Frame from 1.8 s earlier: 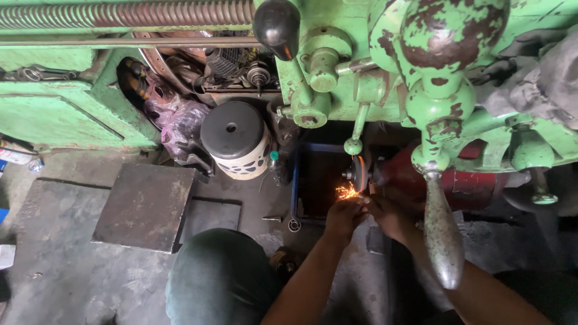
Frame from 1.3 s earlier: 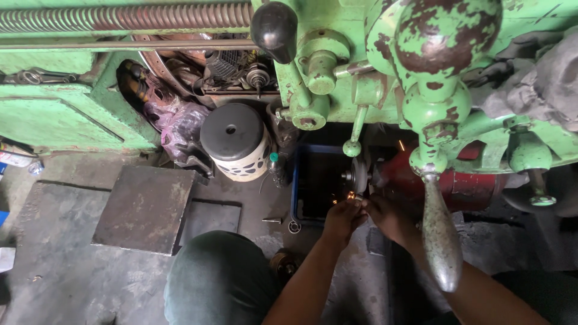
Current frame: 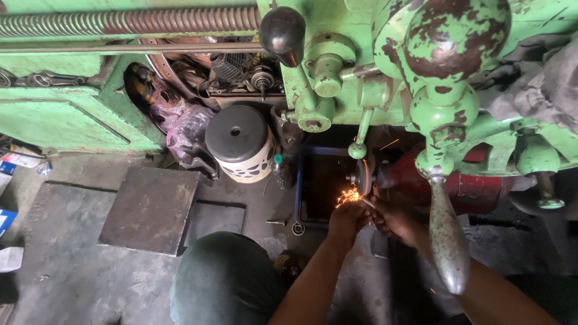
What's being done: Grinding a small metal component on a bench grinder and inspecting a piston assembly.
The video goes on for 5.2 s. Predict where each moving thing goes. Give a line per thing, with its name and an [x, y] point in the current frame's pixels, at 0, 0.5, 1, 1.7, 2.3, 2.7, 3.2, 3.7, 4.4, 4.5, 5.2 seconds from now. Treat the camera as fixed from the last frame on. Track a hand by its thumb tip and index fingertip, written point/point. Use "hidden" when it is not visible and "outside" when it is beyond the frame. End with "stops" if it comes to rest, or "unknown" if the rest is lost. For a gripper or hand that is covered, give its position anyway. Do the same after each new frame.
small steel pin: [368, 202] [366, 202] [376, 214] [366, 206] stops
right hand: [374, 198]/[377, 217] [374, 201]/[370, 208] [377, 205]/[373, 212] [367, 211]/[366, 208] [370, 205]/[365, 217] [368, 208]/[369, 209] [368, 206]/[366, 213] [371, 205]/[363, 214] [372, 205]/[365, 215] [373, 204]/[371, 220] [373, 204]/[372, 219]

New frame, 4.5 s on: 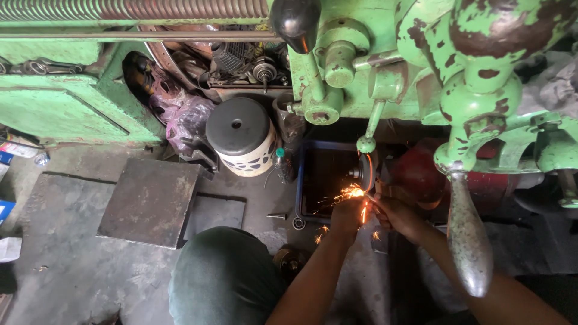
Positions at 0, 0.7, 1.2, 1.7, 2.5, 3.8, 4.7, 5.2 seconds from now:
right hand: [377, 195]/[375, 211] [378, 195]/[376, 211] [373, 197]/[365, 200] [373, 198]/[372, 198] [373, 198]/[372, 201] [372, 198]/[372, 200] [373, 197]/[368, 204] [374, 198]/[373, 199]

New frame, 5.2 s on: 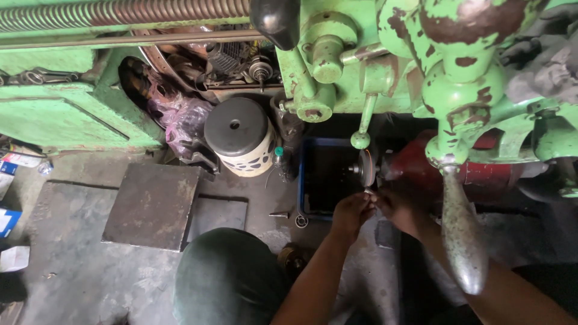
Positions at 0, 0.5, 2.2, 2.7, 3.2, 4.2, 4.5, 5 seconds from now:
small steel pin: [370, 192] [374, 194] outside outside outside hidden hidden hidden
left hand: [366, 196]/[371, 197] [366, 196]/[369, 199] [355, 310]/[357, 274] unknown
right hand: [375, 196]/[374, 197] [379, 191]/[373, 207] outside outside outside [295, 257]/[293, 252] [287, 265]/[287, 261] [283, 256]/[283, 253]

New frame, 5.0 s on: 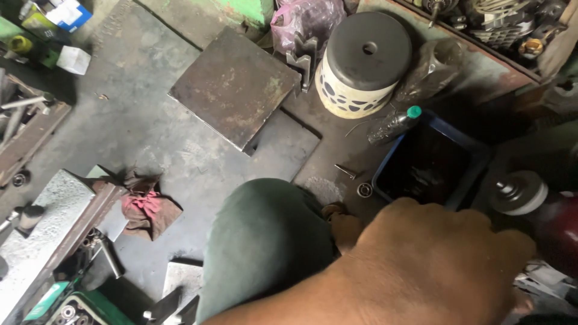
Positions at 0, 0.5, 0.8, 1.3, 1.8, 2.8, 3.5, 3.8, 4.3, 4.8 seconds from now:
left hand: [527, 319]/[503, 271] outside outside unknown
right hand: [327, 226]/[327, 222] [406, 268]/[407, 258] outside outside outside outside outside outside outside unknown

